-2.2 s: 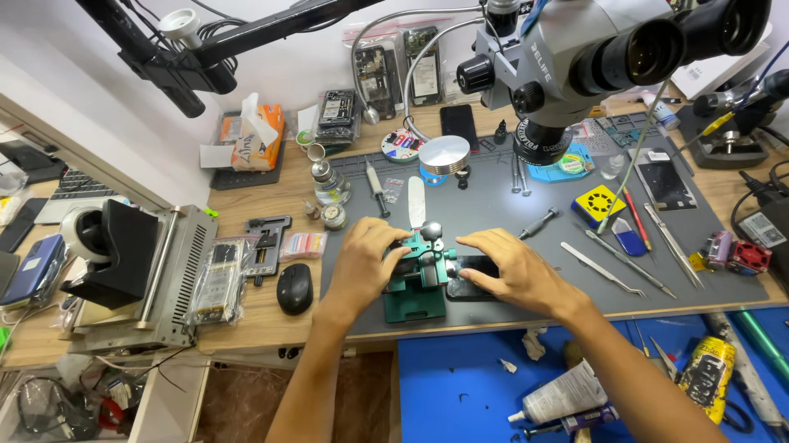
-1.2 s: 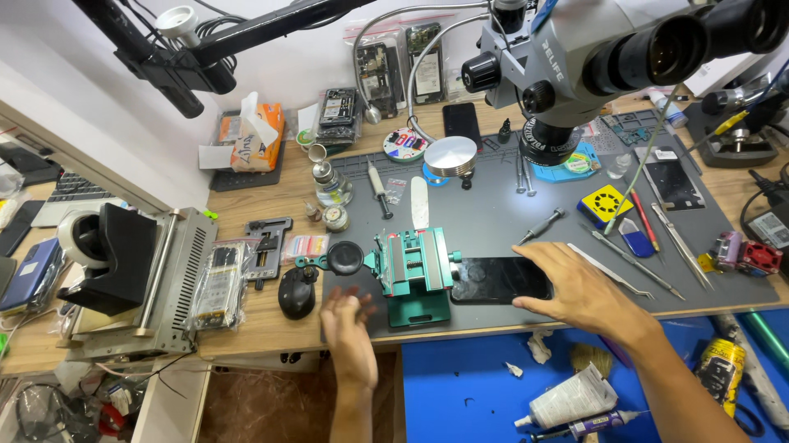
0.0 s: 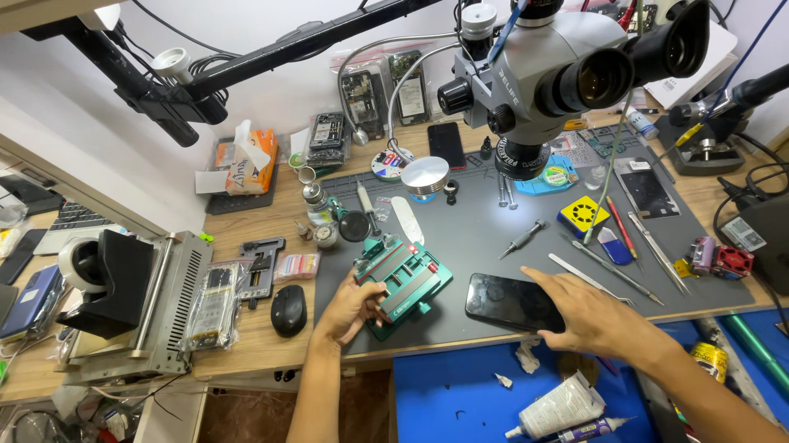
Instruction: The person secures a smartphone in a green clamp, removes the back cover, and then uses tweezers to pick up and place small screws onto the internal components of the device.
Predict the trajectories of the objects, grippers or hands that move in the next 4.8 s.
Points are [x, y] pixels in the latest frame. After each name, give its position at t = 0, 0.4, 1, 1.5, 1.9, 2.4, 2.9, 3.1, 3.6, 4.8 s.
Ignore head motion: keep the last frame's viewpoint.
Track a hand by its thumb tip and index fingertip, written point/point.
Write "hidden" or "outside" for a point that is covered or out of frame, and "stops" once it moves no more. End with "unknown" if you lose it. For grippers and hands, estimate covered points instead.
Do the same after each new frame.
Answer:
green phone clamp: [402, 281] [422, 286] [418, 275] stops
black smartphone: [515, 303] [538, 305] [470, 284] [425, 283] [415, 276] stops
left hand: [385, 286]/[368, 280] [405, 285]/[409, 265] [370, 286]/[388, 276] [374, 286]/[383, 271] [376, 290]/[373, 271] [395, 304]/[380, 260] [394, 310]/[377, 260] [392, 311]/[373, 256] [389, 314]/[386, 253] [392, 310]/[382, 251]
right hand: [547, 338]/[526, 271] [565, 341]/[564, 270] [512, 318]/[491, 252] [462, 308]/[443, 245] [452, 297]/[438, 245] [449, 333]/[448, 341] [436, 319]/[418, 335] [437, 315]/[434, 338] [427, 322]/[439, 347] [431, 319]/[422, 334]

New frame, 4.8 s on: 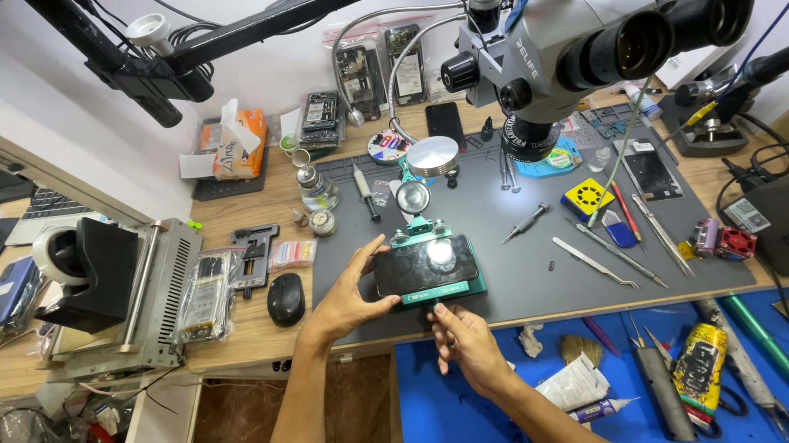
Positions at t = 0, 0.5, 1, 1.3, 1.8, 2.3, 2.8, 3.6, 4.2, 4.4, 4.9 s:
left hand: [397, 298]/[385, 237] [397, 297]/[385, 237] [396, 297]/[385, 238] [395, 298]/[384, 237] [393, 297]/[388, 240] [391, 277]/[377, 233] [382, 244]/[377, 224] [401, 246]/[395, 218] [403, 244]/[406, 227] stops
right hand: [436, 306]/[427, 321] [445, 302]/[427, 318] [452, 298]/[422, 314] [443, 300]/[424, 316] [484, 279]/[481, 263] [467, 272]/[468, 231] [441, 242]/[440, 214] [444, 235]/[440, 215] stops

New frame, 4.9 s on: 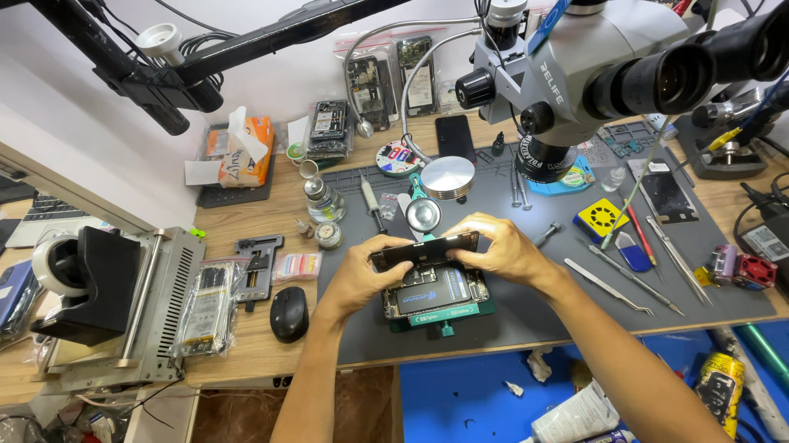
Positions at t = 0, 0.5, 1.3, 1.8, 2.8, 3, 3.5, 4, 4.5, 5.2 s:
green phone clamp: [438, 295] [438, 295] [438, 294] [422, 300] [420, 293] stops
black smartphone: [433, 289] [432, 289] [432, 287] [412, 296] stops
small clear zip bag: [387, 204] [387, 204] [387, 204] [387, 204] [387, 204] [387, 204] [385, 206] [392, 208] [484, 239] [483, 234]
left hand: [411, 270]/[415, 246] [414, 262]/[412, 246] [415, 261]/[417, 238] [392, 277]/[380, 254] [379, 344]/[361, 317] [357, 312]/[359, 297] [359, 298]/[357, 310] [358, 298]/[356, 312] [358, 294]/[359, 304] [356, 295]/[359, 306]
right hand: [451, 255]/[445, 237] [448, 255]/[443, 238] [496, 296]/[482, 285] [472, 276]/[453, 303] [492, 233]/[474, 237] [461, 228]/[455, 223] [382, 204]/[389, 194] [393, 202]/[395, 197] [482, 240]/[485, 225] [498, 227]/[480, 216]

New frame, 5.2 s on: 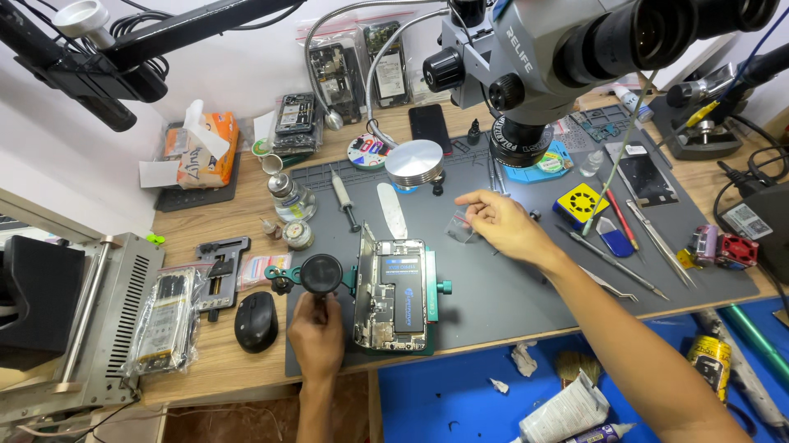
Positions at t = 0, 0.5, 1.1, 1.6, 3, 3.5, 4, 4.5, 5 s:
small clear zip bag: [461, 226] [469, 247] [469, 247] [469, 247] [497, 251] [503, 251] [506, 249] stops
grey precision screwdriver: [530, 219] hidden hidden [562, 225] [575, 235] stops
left hand: [328, 298]/[332, 309] [295, 329]/[304, 318] [510, 382]/[514, 375] [510, 326]/[511, 313] [489, 257]/[487, 238] [489, 256]/[486, 240] [486, 255]/[487, 240] [494, 254]/[495, 254] [501, 254]/[496, 258]
right hand: [475, 218]/[457, 207] [477, 218]/[484, 224] [491, 233]/[489, 236] [541, 260]/[553, 257] [517, 252]/[515, 243] [515, 244]/[508, 238] [518, 236]/[509, 236] [518, 236]/[508, 232] [518, 241]/[510, 240]

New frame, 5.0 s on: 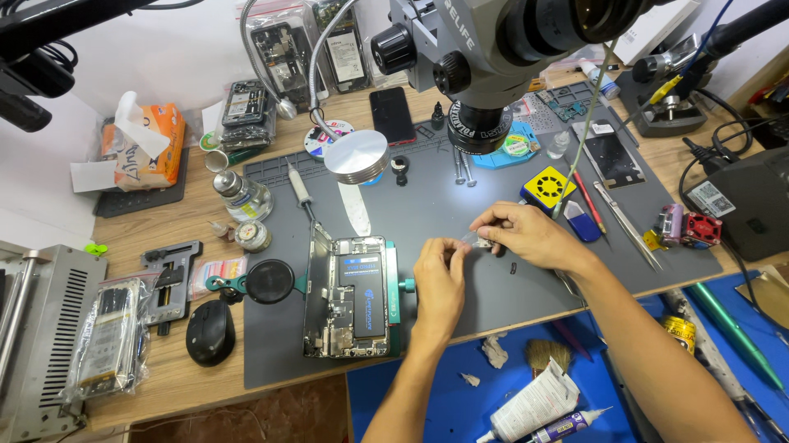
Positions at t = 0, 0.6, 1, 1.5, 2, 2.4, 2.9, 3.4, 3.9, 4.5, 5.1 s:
small clear zip bag: [477, 240] [474, 233] [475, 231] [470, 229] [467, 226] [482, 203] stops
tiny metal bracket: hidden hidden hidden hidden [460, 241] [460, 241] [460, 239] [460, 239] [462, 242] [457, 264] [466, 251]
left hand: [466, 245]/[461, 249] [466, 250]/[451, 220] [466, 249]/[451, 220] [466, 248]/[448, 220] [462, 276]/[451, 251] [460, 277]/[454, 258] [453, 284]/[454, 260] [452, 283]/[454, 262] [453, 284]/[454, 263] [450, 280]/[452, 265] [466, 390]/[459, 384]
right hand: [483, 231]/[475, 230] [484, 225]/[475, 221] [483, 216]/[474, 201] [483, 227]/[475, 197] [482, 214]/[474, 200] [494, 200]/[497, 180] [465, 242]/[464, 237] [482, 238]/[483, 237] [463, 240]/[466, 237] [465, 266]/[463, 262] [438, 241]/[423, 235]

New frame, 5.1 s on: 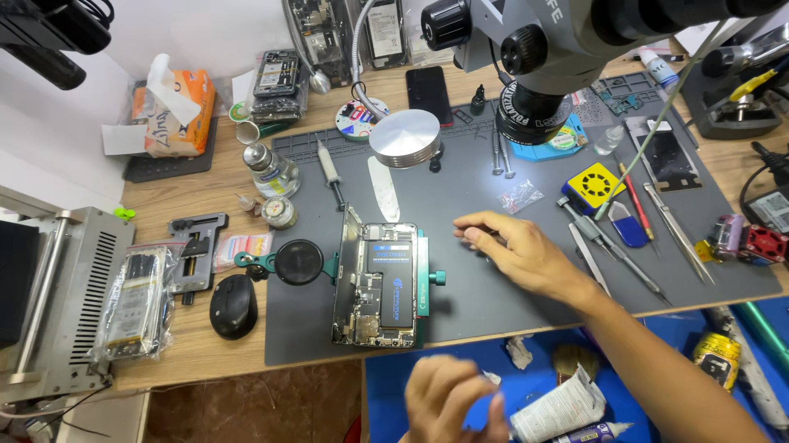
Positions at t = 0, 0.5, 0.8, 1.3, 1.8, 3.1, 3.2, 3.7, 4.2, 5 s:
tiny metal bracket: [500, 246] [510, 236] [510, 236] [510, 236] [508, 233] [462, 323] [461, 321] [469, 321] [465, 325] [422, 230]
left hand: [498, 395]/[489, 387] [270, 318]/[320, 274] [284, 294]/[333, 256] [293, 236]/[357, 226] [269, 255]/[315, 243] [460, 329]/[460, 331] [456, 325]/[460, 334] [465, 327]/[469, 315] [467, 330]/[464, 319] [476, 335]/[480, 320]
right hand: [471, 233]/[455, 226] [431, 234]/[407, 222] [431, 238]/[399, 236] [449, 263]/[431, 238] [513, 237]/[504, 225] [485, 342]/[473, 331] [482, 325]/[475, 310] [482, 321]/[472, 317] [480, 335]/[464, 316] [432, 231]/[427, 230]

